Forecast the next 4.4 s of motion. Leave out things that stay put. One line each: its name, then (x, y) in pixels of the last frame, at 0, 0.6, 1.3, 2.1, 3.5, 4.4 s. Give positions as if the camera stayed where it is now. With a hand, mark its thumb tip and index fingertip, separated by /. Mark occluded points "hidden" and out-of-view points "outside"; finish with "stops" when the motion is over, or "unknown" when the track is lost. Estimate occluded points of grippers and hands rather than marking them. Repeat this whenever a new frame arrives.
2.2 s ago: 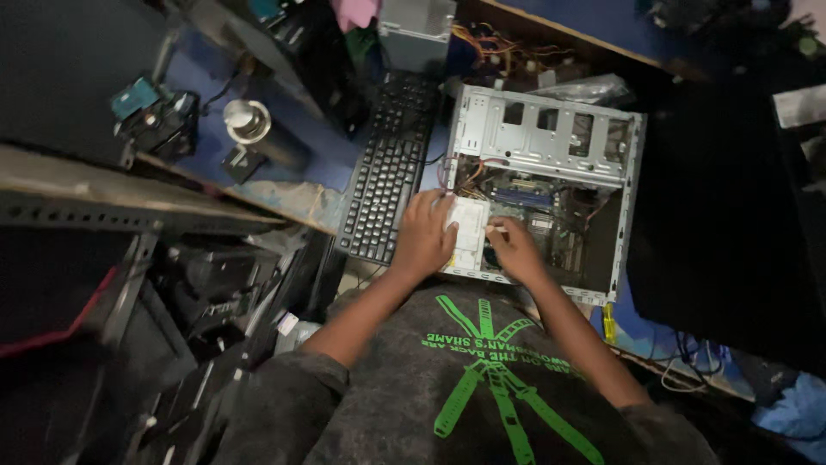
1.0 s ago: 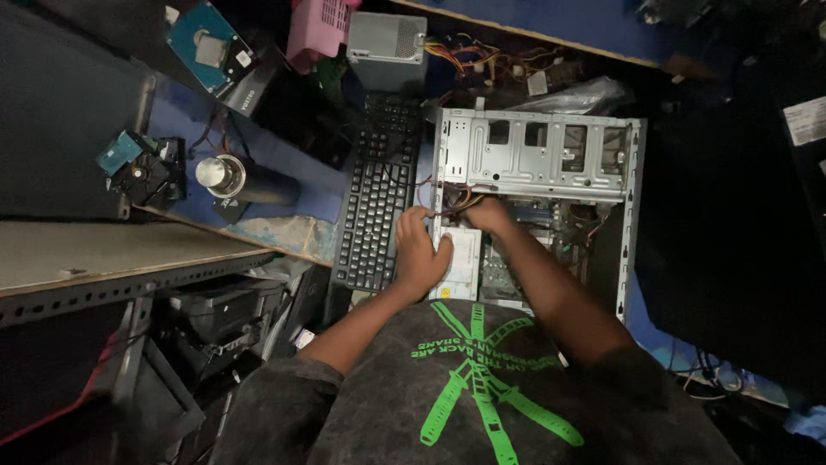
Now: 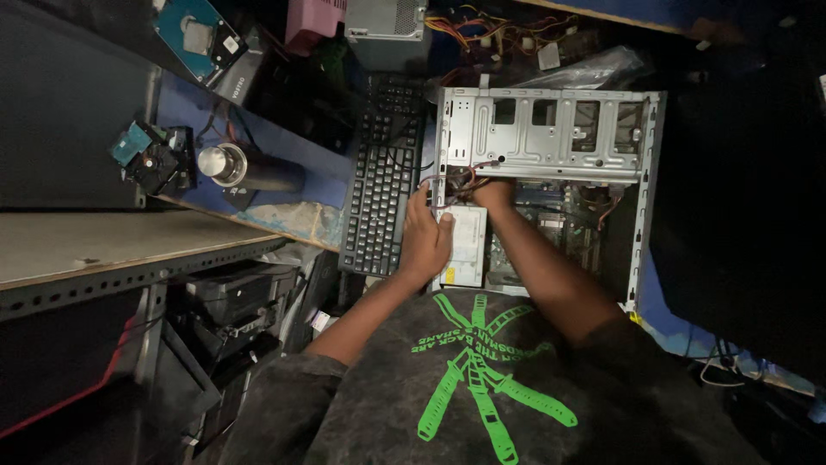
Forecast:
grey metal power supply unit: (463, 245) (463, 248) (463, 239) (465, 233) (468, 221) (447, 217)
left hand: (447, 213)/(423, 184) (442, 213)/(418, 189) (444, 213)/(414, 184) (465, 215)/(421, 175) (449, 199)/(435, 179) (427, 230)/(422, 213)
right hand: (466, 177)/(476, 168) (480, 190)/(473, 189) (478, 205)/(479, 198) (485, 274)/(475, 200) (485, 266)/(476, 207) (456, 257)/(453, 177)

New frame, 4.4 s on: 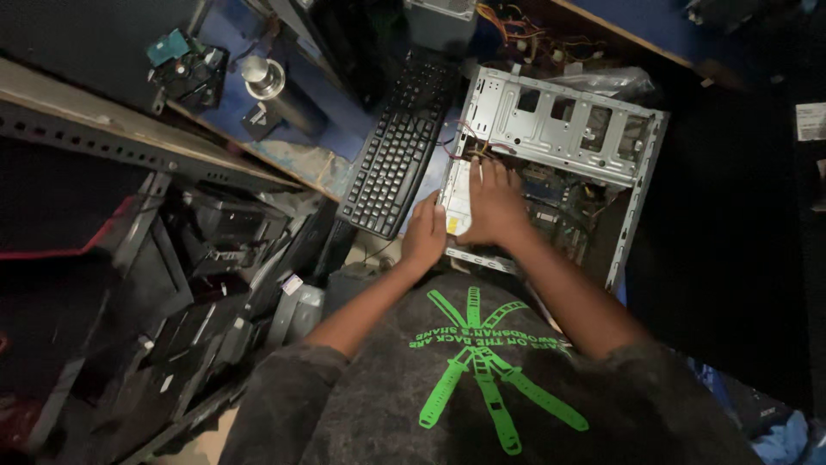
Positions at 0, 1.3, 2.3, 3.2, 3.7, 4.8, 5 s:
grey metal power supply unit: (462, 199) (462, 199) (468, 197) (470, 197) (470, 199) (490, 202) (491, 200)
right hand: (462, 240)/(478, 159) (466, 234)/(473, 153) (471, 240)/(477, 161) (475, 240)/(485, 158) (479, 240)/(486, 160) (496, 250)/(492, 178) (502, 248)/(498, 175)

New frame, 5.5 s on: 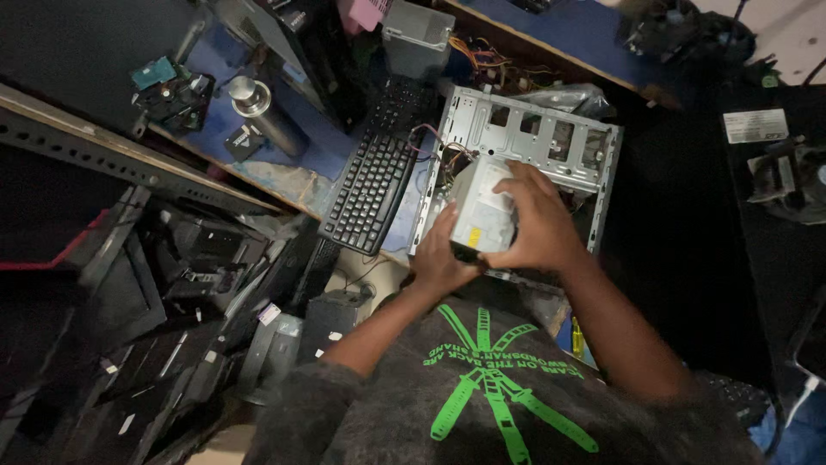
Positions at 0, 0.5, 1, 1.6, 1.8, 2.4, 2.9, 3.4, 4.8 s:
grey metal power supply unit: (484, 207) (497, 218) (411, 219) (318, 209) (305, 216) (322, 268) (340, 252) (369, 227) (463, 176)
power cable bundle with white 24-pin connector: hidden hidden (553, 258) (554, 230) (526, 213) (490, 238) (473, 196) (489, 163) (608, 83)
left hand: (483, 251)/(453, 207) (488, 247)/(466, 196) (349, 241)/(291, 206) (249, 241)/(254, 199) (236, 248)/(253, 206) (262, 295)/(277, 258) (286, 276)/(301, 247) (308, 244)/(326, 217) (394, 183)/(425, 174)
right hand: (487, 254)/(498, 184) (548, 235)/(576, 190) (561, 276)/(570, 261) (559, 285)/(563, 276) (561, 284)/(564, 274) (573, 216)/(563, 219) (566, 224)/(557, 229) (557, 239)/(543, 249) (628, 292)/(696, 301)

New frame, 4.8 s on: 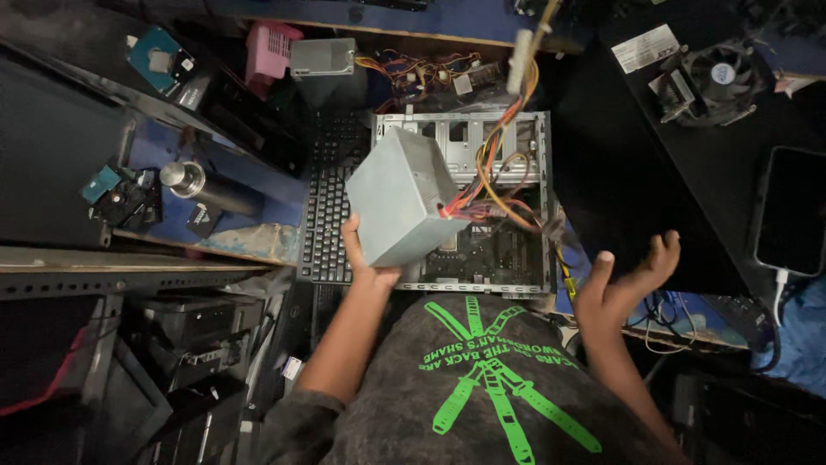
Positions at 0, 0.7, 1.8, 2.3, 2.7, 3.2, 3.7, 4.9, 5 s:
grey metal power supply unit: (403, 198) (386, 203) (385, 220) (372, 221) (367, 218) (380, 224) stops
power cable bundle with white 24-pin connector: (520, 61) (476, 101) (509, 180) (526, 207) (527, 227) (516, 234) (500, 239) (488, 242) (488, 242)
left hand: (352, 216)/(380, 197) (348, 220)/(371, 203) (347, 228)/(349, 208) (335, 228)/(316, 203) (342, 218)/(306, 195) (432, 210)/(432, 187) (478, 241)/(496, 218) (469, 244)/(475, 227) (469, 243)/(476, 226)
right hand: (603, 252)/(666, 243) (514, 247)/(524, 227) (497, 198)/(502, 160) (504, 220)/(526, 188) (508, 240)/(531, 208) (493, 246)/(518, 216) (484, 249)/(506, 224) (497, 247)/(490, 237) (497, 248)/(490, 238)

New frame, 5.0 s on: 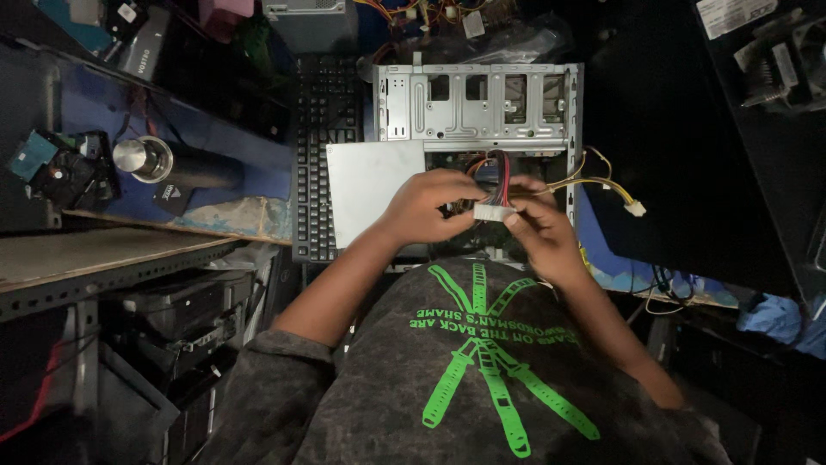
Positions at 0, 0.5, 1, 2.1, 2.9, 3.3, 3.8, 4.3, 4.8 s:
power cable bundle with white 24-pin connector: (494, 213) (492, 228) (487, 222) (433, 147) (450, 194) (473, 226) (476, 225) (494, 233) (488, 228)
left hand: (474, 215)/(482, 196) (481, 213)/(498, 189) (481, 214)/(501, 200) (435, 159)/(452, 146) (446, 208)/(465, 176) (470, 242)/(472, 220) (477, 241)/(471, 215) (478, 227)/(483, 220) (473, 214)/(481, 213)
right hand: (505, 219)/(497, 207) (509, 233)/(498, 222) (511, 228)/(495, 234) (517, 222)/(538, 167) (478, 194)/(475, 180) (507, 224)/(512, 209) (491, 235)/(490, 220) (497, 241)/(498, 223) (503, 235)/(500, 221)

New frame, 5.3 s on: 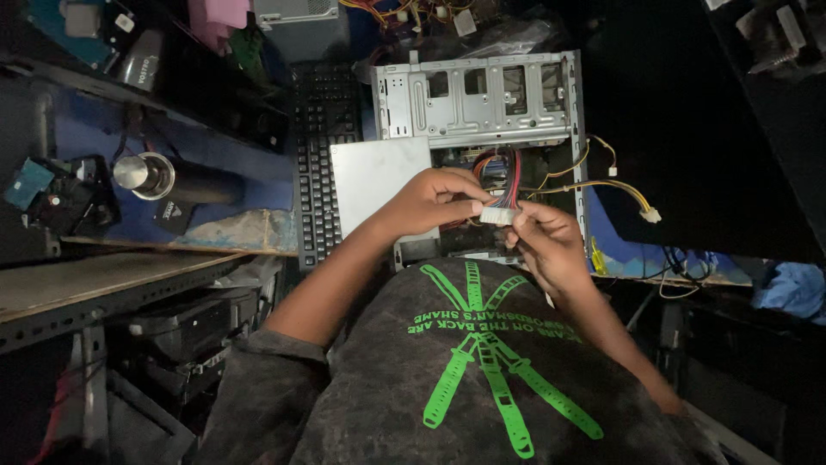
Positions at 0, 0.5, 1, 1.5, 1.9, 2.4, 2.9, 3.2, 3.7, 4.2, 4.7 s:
grey metal power supply unit: (381, 189) (381, 189) (381, 189) (381, 189) (381, 189) (381, 189) (381, 189) (381, 189) (381, 189) (381, 189) (375, 163)
power cable bundle with white 24-pin connector: (499, 216) (502, 213) (509, 210) (516, 195) (520, 174) (524, 156) (535, 150) stops
left hand: (477, 209)/(491, 201) (480, 206)/(491, 200) (485, 214)/(496, 198) (488, 202)/(496, 193) (464, 212)/(473, 203) (439, 198)/(444, 180) (439, 198)/(444, 180) (443, 194)/(446, 174) (442, 182)/(441, 162) (411, 170)/(405, 159) (340, 201)/(318, 198)
right hand: (520, 218)/(509, 205) (526, 215)/(508, 204) (535, 208)/(514, 200) (538, 189)/(531, 191) (542, 162)/(528, 170) (541, 163)/(524, 172) (561, 196)/(562, 196) (567, 206)/(565, 208) (554, 201)/(554, 202) (480, 243)/(482, 206) (417, 222)/(400, 108)

